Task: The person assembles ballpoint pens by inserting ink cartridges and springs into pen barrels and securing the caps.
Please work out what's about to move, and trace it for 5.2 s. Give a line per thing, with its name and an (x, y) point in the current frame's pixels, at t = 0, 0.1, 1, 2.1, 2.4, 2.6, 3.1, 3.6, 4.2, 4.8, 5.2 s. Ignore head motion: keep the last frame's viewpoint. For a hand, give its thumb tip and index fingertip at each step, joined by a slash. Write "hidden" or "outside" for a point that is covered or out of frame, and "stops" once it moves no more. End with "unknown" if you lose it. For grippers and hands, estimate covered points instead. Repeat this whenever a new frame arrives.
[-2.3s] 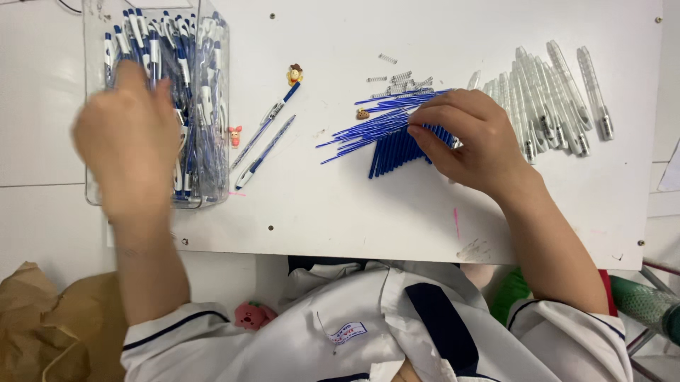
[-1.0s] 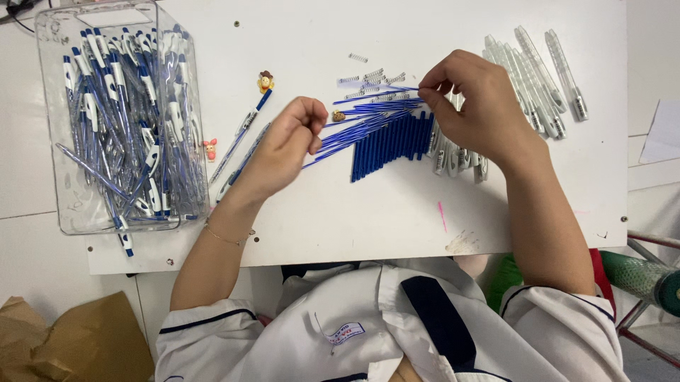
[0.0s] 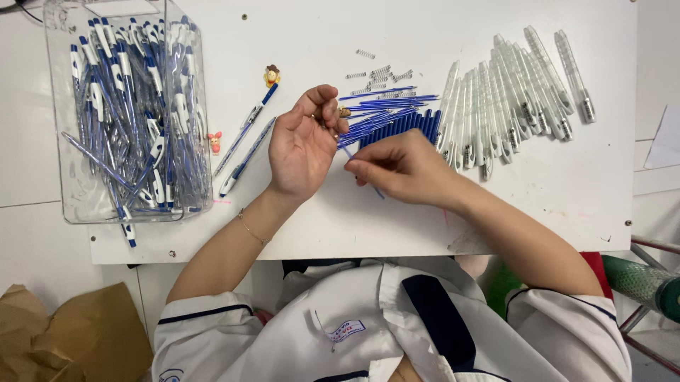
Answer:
clear pen barrel with white clip: hidden hidden hidden hidden (473, 99) (454, 83) (416, 112) (352, 143) (329, 141) (345, 139) (345, 134)
thin blue ink refill: (359, 168) (353, 167) (359, 146) (358, 140) (366, 145) (374, 143) (369, 180) (270, 170) hidden hidden hidden
dark blue pen cap plunger: hidden hidden hidden hidden hidden hidden hidden hidden hidden (431, 109) (461, 103)
small metal spring: hidden (325, 131) hidden (366, 114) (381, 116) (391, 118) hidden hidden hidden hidden hidden
left hand: (300, 106)/(334, 90) (302, 111)/(337, 95) (354, 133)/(354, 116) (360, 124)/(365, 136) (367, 135)/(376, 142) (374, 142)/(381, 151) (380, 160)/(388, 136) (327, 170)/(375, 130) (341, 143)/(358, 140) (351, 137)/(374, 119) (348, 128)/(352, 121)
right hand: (353, 167)/(350, 172) (350, 169)/(345, 174) (352, 154)/(346, 152) (455, 70)/(462, 80) (510, 24)/(494, 42) (519, 31)/(503, 36) (442, 58)/(440, 71) (392, 122)/(380, 138) (432, 124)/(443, 120) (430, 119)/(436, 116) (458, 109)/(469, 90)

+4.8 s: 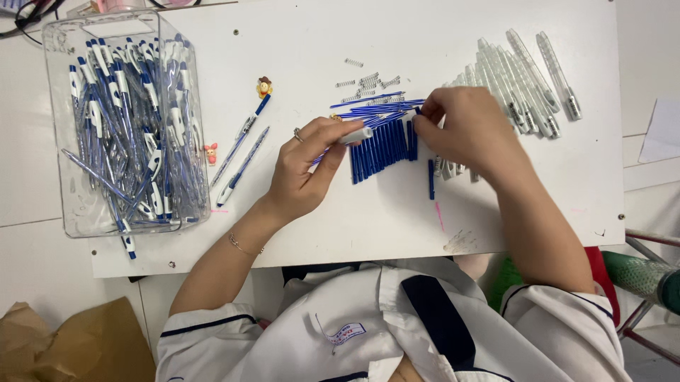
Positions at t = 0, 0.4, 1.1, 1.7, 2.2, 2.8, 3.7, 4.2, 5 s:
clear pen barrel with white clip: (335, 144) (335, 140) (339, 144) (337, 142) (340, 145) (340, 146) (191, 175) (121, 189) (121, 189)
dark blue pen cap plunger: (419, 112) (442, 105) (405, 126) (398, 125) (388, 133) hidden hidden hidden hidden
left hand: (339, 142)/(361, 124) (337, 133)/(339, 126) (341, 137)/(355, 129) (338, 138)/(353, 128) (344, 142)/(350, 135) (343, 145)/(332, 131) (179, 147)/(168, 92) (305, 133)/(315, 123) (293, 120)/(307, 113)
right hand: (418, 122)/(425, 118) (439, 111)/(448, 93) (398, 128)/(400, 125) (387, 128)/(384, 124) (403, 134)/(394, 130) (391, 137)/(382, 129) (389, 169)/(390, 166) (427, 172)/(429, 167) (400, 101)/(395, 97)

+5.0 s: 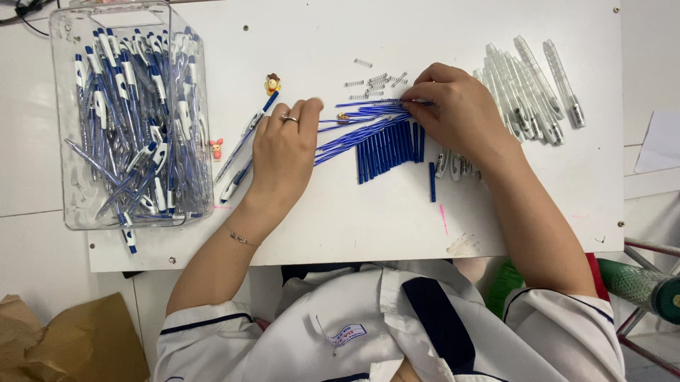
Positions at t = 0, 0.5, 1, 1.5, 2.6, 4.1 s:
thin blue ink refill: hidden (362, 110) (359, 114) (350, 102) (357, 110) (354, 103)
small metal spring: hidden hidden (391, 110) (393, 103) (389, 106) (366, 83)
left hand: (300, 117)/(315, 111) (307, 116)/(323, 112) (306, 119)/(325, 115) (286, 111)/(307, 107) (292, 120)/(317, 115) (333, 131)/(343, 130)
right hand: (407, 103)/(402, 98) (410, 104)/(399, 102) (402, 105)/(395, 107) (406, 95)/(401, 98) (402, 98)/(396, 102) (461, 108)/(480, 129)

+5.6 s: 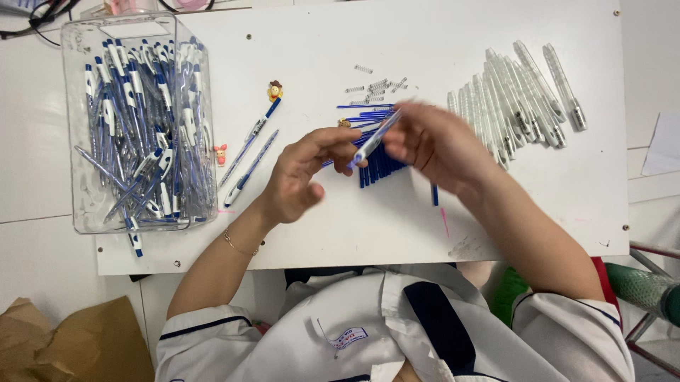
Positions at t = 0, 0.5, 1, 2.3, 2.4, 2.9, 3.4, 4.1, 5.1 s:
clear pen barrel with white clip: (376, 138) (299, 144) (344, 150) (341, 152) (342, 152) (342, 159) (341, 161) (132, 126) (143, 148)
dark blue pen cap plunger: (435, 191) (432, 187) (436, 187) (390, 139) (390, 138) (386, 154) (386, 155) hidden hidden
blue and white ballpoint pen: (252, 168) (252, 168) (252, 168) (252, 168) (252, 168) (252, 168) (252, 168) (252, 168) (279, 140)
left hand: (317, 198)/(359, 133) (316, 148)/(312, 142) (354, 151)/(356, 134) (357, 157)/(354, 126) (359, 157)/(356, 128) (363, 165)/(360, 131) (364, 169)/(360, 135) (139, 158)/(132, 120) (276, 127)/(269, 130)
right hand: (405, 105)/(391, 116) (425, 178)/(450, 174) (429, 181)/(431, 178) (400, 134)/(402, 125) (399, 134)/(403, 124) (387, 158)/(386, 146) (380, 164)/(383, 151) (374, 156)/(367, 141) (406, 100)/(398, 90)

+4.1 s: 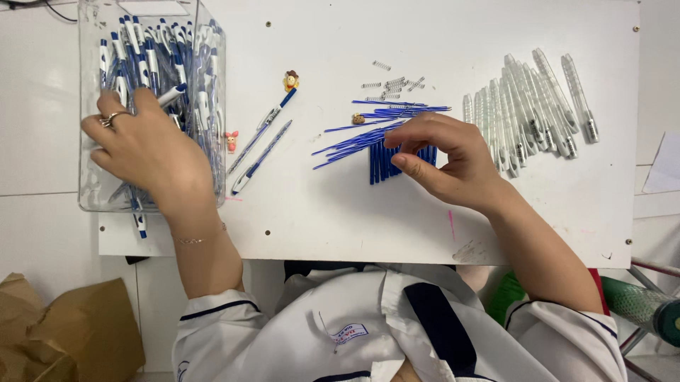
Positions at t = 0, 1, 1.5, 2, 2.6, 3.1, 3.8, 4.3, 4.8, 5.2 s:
clear pen barrel with white clip: (151, 109) (157, 133) stops
blue and white ballpoint pen: (262, 156) (297, 133) (308, 126) (287, 163) hidden hidden hidden hidden (296, 154) (296, 154)
left hand: (154, 142)/(150, 103) (293, 121)/(286, 123) (305, 134)/(298, 127) (345, 117)/(364, 113) (366, 119)/(365, 113) (339, 110)/(360, 110) (320, 116)/(355, 102) (331, 118)/(359, 110) (369, 179)/(384, 173) (390, 270)/(373, 270)
right hand: (394, 157)/(389, 141) (427, 104)/(420, 93) (420, 114)/(416, 110) (410, 119)/(407, 111) (426, 104)/(424, 102) (431, 102)/(429, 100) (435, 104)/(432, 106) (429, 111)/(428, 112) (422, 112)/(420, 115) (431, 108)/(426, 112)

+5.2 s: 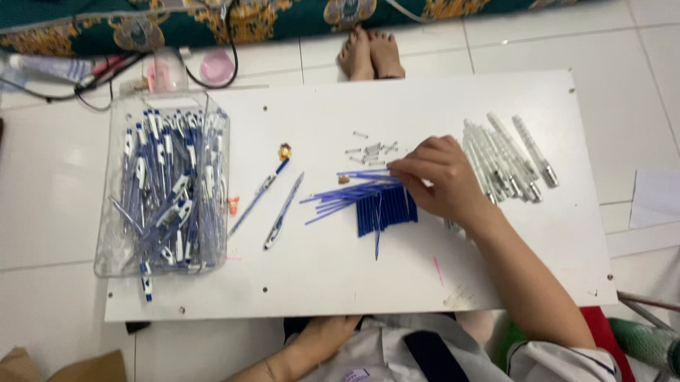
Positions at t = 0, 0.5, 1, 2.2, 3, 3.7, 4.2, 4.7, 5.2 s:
clear pen barrel with white clip: hidden hidden hidden hidden hidden hidden hidden (463, 160) (460, 143)
thin blue ink refill: (365, 172) (366, 175) (363, 177) (372, 175) (385, 195) (368, 179) (373, 178) (379, 178) (386, 198)
small metal spring: hidden hidden hidden (388, 169) (393, 175) (372, 154) (382, 156) (388, 159) (402, 181)
right hand: (394, 167)/(390, 171) (394, 170)/(389, 170) (390, 173)/(384, 175) (396, 161)/(393, 163) (437, 172)/(451, 162) (415, 204)/(423, 200) (441, 172)/(451, 166) (465, 142)/(464, 147) (483, 129)/(471, 136)

